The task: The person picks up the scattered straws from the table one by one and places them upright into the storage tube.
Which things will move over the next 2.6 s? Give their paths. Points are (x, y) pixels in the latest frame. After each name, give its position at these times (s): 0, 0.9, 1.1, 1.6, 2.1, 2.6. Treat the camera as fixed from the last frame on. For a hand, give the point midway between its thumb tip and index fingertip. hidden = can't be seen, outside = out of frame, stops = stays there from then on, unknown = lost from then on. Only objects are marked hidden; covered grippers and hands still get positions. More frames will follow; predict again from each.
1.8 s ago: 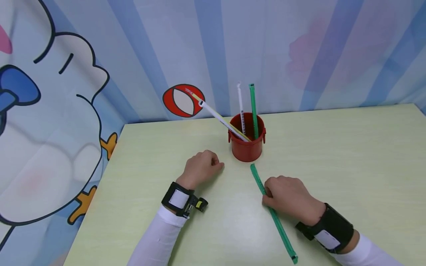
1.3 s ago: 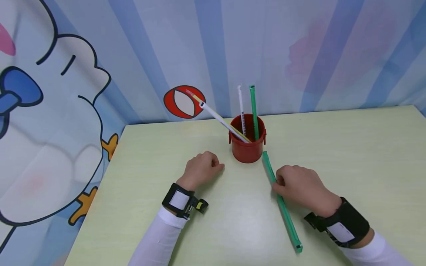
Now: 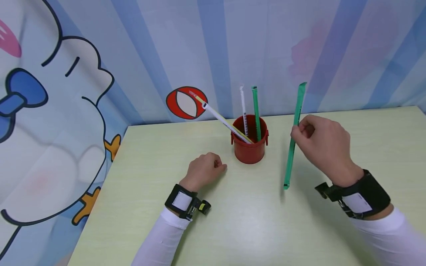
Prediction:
green wrapped straw: (294, 137) (301, 88) (299, 78) (286, 68) (269, 90) (261, 108)
right hand: (292, 132) (296, 95) (293, 88) (280, 80) (266, 96) (259, 113)

